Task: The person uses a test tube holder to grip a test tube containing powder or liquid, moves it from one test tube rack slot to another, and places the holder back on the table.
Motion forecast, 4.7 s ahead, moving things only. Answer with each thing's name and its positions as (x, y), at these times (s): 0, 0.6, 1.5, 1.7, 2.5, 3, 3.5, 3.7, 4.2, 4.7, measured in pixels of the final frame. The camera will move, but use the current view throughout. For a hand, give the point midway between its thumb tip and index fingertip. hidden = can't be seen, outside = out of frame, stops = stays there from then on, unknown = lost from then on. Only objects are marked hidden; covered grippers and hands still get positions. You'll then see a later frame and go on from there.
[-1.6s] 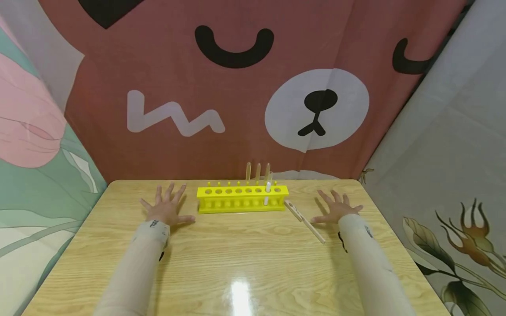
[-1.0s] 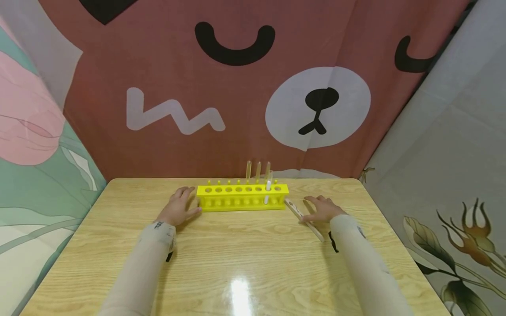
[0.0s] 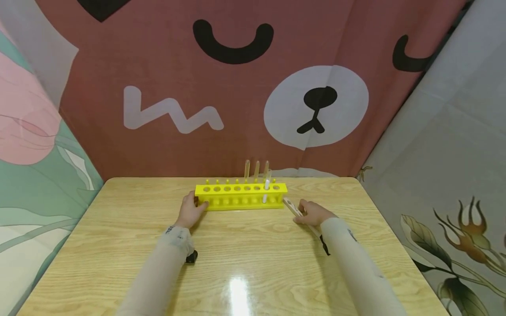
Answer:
wooden test tube holder: (297, 213) (297, 212) (297, 210) (298, 209) (303, 201) (306, 197) (305, 192) (304, 190) (297, 185) (293, 181)
right hand: (300, 217) (300, 218) (300, 214) (302, 214) (307, 208) (309, 204) (307, 200) (307, 199) (301, 196) (297, 192)

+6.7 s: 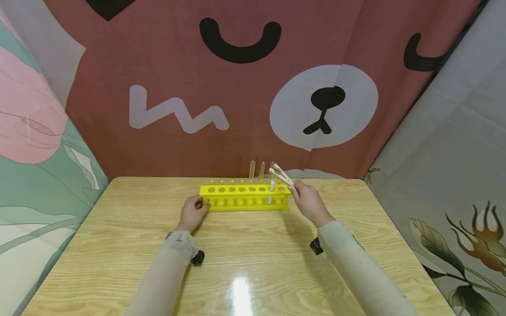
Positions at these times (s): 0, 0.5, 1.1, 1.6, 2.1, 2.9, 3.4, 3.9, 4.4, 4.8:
test tube with white powder: (272, 186) (272, 186) (272, 186) (272, 186) (272, 186) (271, 187) (272, 185) (274, 183) (276, 178) (278, 176)

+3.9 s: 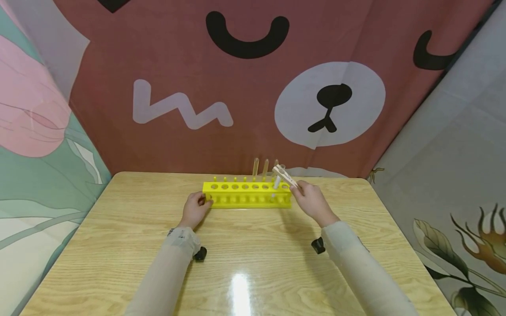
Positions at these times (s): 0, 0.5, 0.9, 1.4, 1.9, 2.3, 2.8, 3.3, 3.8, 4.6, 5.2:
wooden test tube holder: (290, 179) (293, 175) (295, 173) (295, 171) (289, 169) (285, 170) (281, 173) (280, 177) (279, 181) (277, 183) (277, 184)
test tube with white powder: (277, 181) (280, 176) (282, 174) (281, 171) (277, 170) (272, 171) (269, 175) (269, 179) (268, 181) (266, 184) (265, 185)
right hand: (294, 191) (297, 187) (299, 185) (298, 182) (294, 181) (289, 182) (286, 185) (285, 188) (283, 191) (281, 193) (280, 194)

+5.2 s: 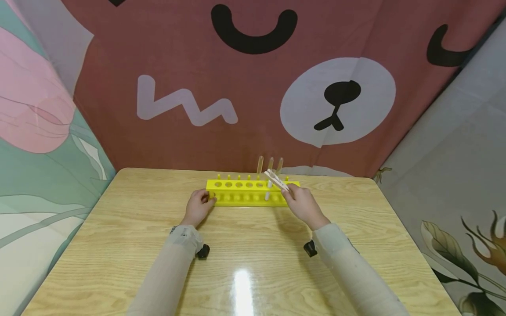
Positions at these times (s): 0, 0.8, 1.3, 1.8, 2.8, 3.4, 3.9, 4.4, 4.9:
wooden test tube holder: (281, 183) (280, 183) (281, 183) (281, 182) (282, 178) (287, 174) (293, 173) (302, 175) (311, 180)
right hand: (284, 193) (284, 194) (285, 193) (285, 193) (287, 190) (291, 186) (296, 184) (305, 187) (314, 191)

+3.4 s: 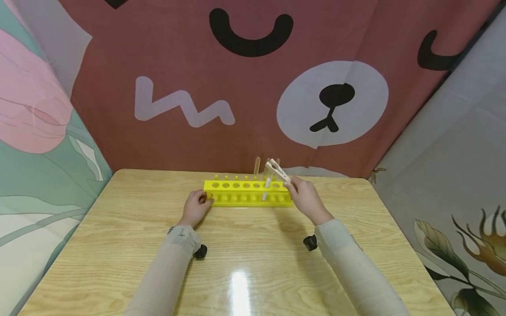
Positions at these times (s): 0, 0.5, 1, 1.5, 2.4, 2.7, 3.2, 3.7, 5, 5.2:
wooden test tube holder: (283, 175) (290, 173) (299, 176) (307, 180) (312, 191) (312, 193) (309, 198) (309, 204) (307, 207) (306, 208)
right hand: (287, 186) (292, 184) (301, 187) (310, 191) (315, 197) (315, 200) (312, 205) (313, 208) (311, 212) (312, 212)

